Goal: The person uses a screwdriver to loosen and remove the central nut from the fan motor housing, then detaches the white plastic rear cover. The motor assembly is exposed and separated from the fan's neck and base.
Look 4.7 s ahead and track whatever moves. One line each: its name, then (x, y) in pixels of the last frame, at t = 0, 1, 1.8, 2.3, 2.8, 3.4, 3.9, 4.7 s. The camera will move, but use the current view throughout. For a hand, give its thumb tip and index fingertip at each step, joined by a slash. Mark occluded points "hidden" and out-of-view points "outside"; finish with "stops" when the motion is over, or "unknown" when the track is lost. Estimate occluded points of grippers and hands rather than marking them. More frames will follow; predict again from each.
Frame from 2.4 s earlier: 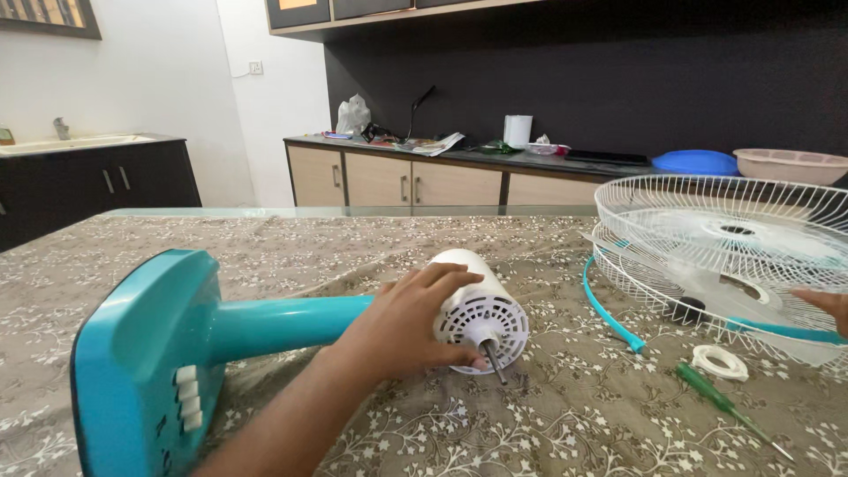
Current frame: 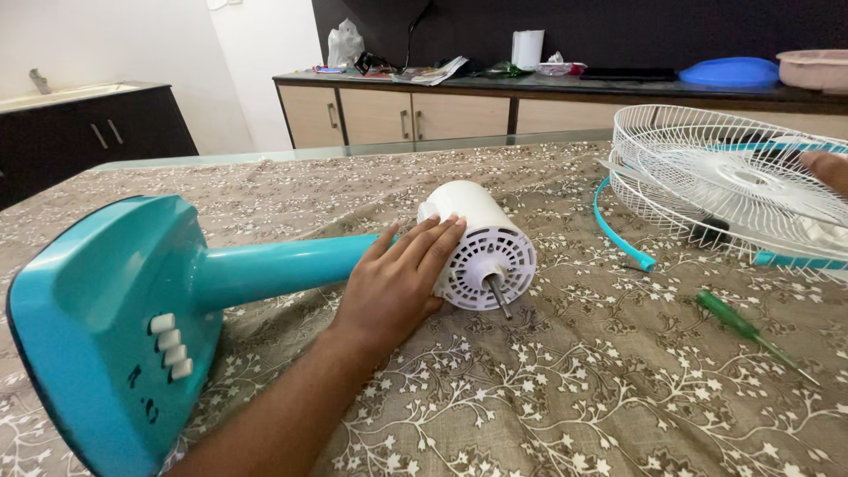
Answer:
teal table fan body with white motor: (272, 272) (248, 254) (258, 258) (256, 259) (248, 265) stops
green screwdriver: (751, 334) (657, 115) (576, 168) (539, 163) (536, 177) (530, 178) (517, 178) (501, 190)
white wire front fan grille: (749, 179) (710, 190) stops
left hand: (442, 311)/(461, 221) (427, 247)/(438, 152) (485, 268)/(426, 150) (482, 271)/(415, 175) (475, 267)/(418, 177) (478, 266)/(420, 181) (478, 263)/(418, 180) (476, 269)/(421, 192)
right hand: (765, 225)/(808, 214) (648, 116)/(631, 120) (575, 161)/(585, 147) (543, 165)/(546, 121) (539, 176)/(545, 156) (535, 173)/(545, 156) (520, 183)/(531, 152) (516, 176)/(519, 148)

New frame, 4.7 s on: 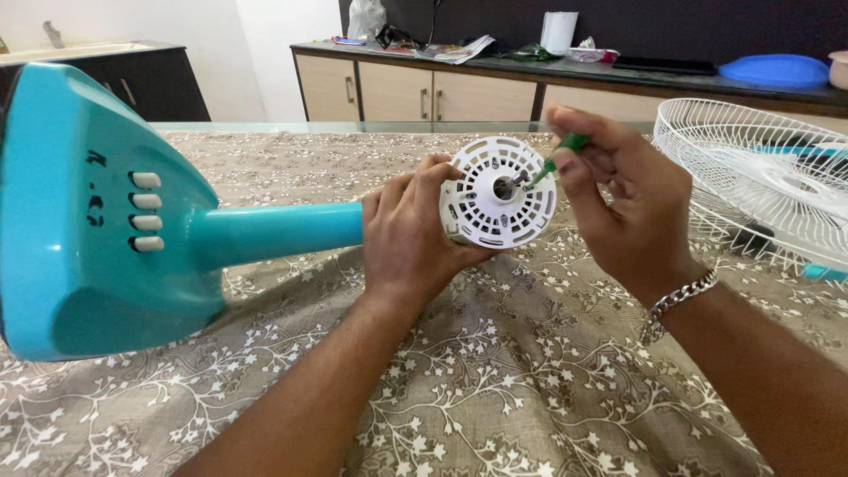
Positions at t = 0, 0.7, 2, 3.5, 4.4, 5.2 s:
green screwdriver: (555, 160) (564, 164) (567, 163) (572, 161) (566, 170) (562, 177)
right hand: (556, 156)/(563, 125) (565, 157)/(583, 130) (572, 167)/(580, 139) (574, 165)/(581, 129) (574, 174)/(578, 140) (572, 183)/(575, 148)

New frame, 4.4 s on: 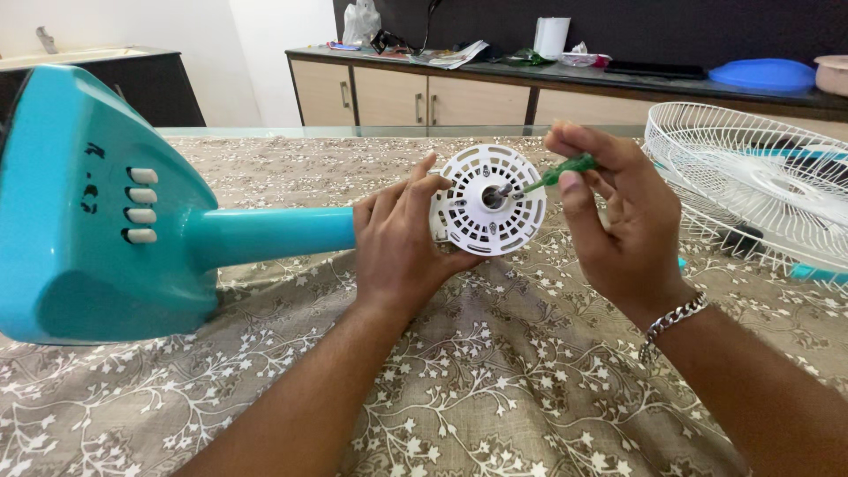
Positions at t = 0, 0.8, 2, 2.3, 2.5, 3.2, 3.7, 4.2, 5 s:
green screwdriver: (554, 175) (551, 182) (555, 192) (550, 183) (546, 183) (538, 181) (543, 178) (543, 189) (570, 208)
right hand: (563, 179)/(566, 146) (560, 188)/(563, 154) (515, 218)/(531, 206) (518, 208)/(530, 204) (517, 211)/(528, 202) (513, 209)/(528, 204) (510, 208)/(521, 194) (510, 216)/(516, 198) (518, 216)/(531, 200)

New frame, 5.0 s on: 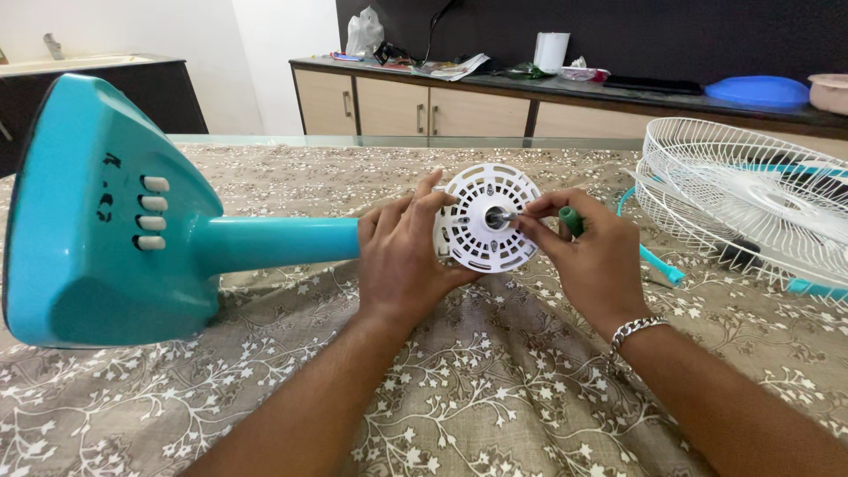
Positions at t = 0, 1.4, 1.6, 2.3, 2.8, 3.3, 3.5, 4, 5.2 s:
green screwdriver: (571, 221) (588, 199) (586, 207) (565, 210) (552, 200) (548, 200) (557, 203) (623, 188) (534, 223)
right hand: (520, 229)/(533, 214) (571, 202)/(577, 186) (571, 209)/(576, 196) (553, 215)/(570, 172) (554, 202)/(557, 174) (556, 203)/(565, 173) (542, 202)/(557, 175) (573, 188)/(572, 187) (537, 231)/(534, 213)

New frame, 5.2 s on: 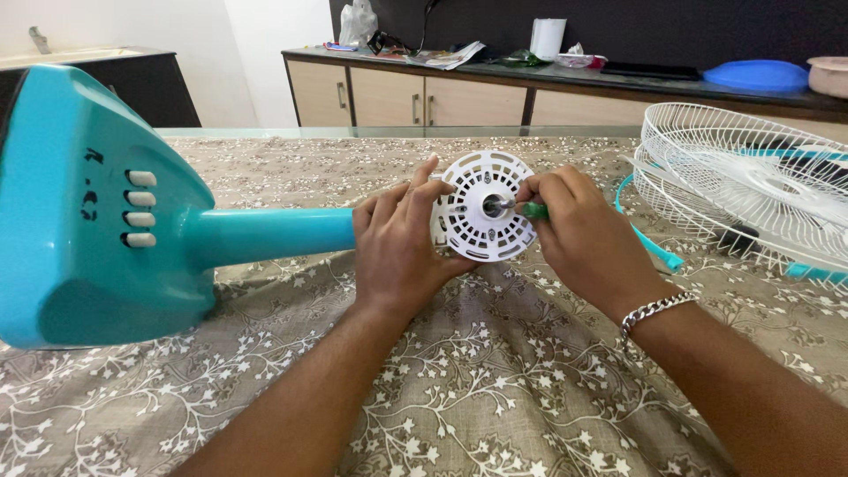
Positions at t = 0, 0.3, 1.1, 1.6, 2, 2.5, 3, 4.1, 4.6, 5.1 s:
green screwdriver: (531, 211) (549, 204) (538, 215) (554, 207) (645, 220) (627, 181) (562, 119) (525, 143) (511, 140) (513, 137)
right hand: (534, 218)/(531, 200) (538, 210)/(533, 197) (519, 227)/(524, 203) (526, 216)/(531, 195) (619, 247)/(622, 241) (609, 197)/(603, 198) (571, 113)/(568, 99) (522, 148)/(520, 111) (489, 139)/(507, 113) (506, 140)/(507, 99)

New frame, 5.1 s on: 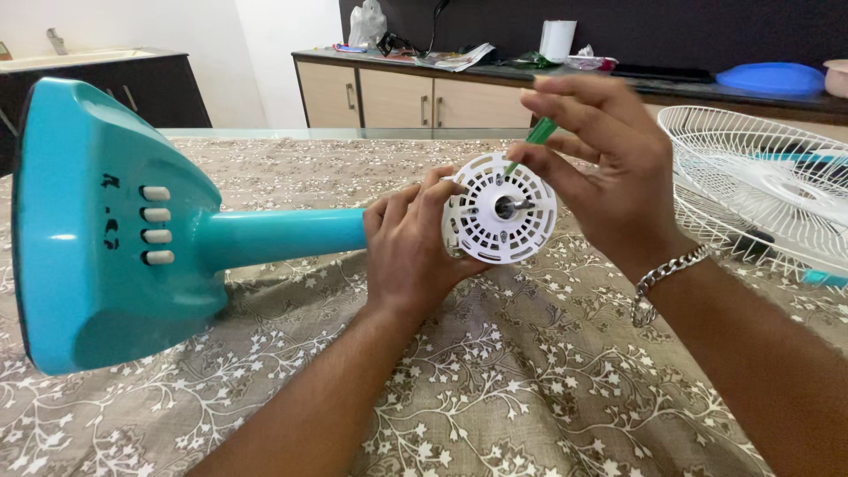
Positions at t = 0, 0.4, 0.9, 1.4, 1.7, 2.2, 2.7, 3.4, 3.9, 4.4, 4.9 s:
green screwdriver: (533, 142) (530, 148) (533, 147) (530, 155) (531, 151) (532, 157) (532, 147) (517, 167) (535, 155) stops
right hand: (525, 145)/(527, 104) (522, 158)/(514, 108) (521, 153)/(523, 107) (518, 164)/(515, 117) (514, 169)/(518, 117) (516, 169)/(517, 128) (517, 149)/(523, 117) (510, 164)/(515, 119) (521, 159)/(534, 99) (520, 159)/(529, 115) (521, 165)/(520, 118)

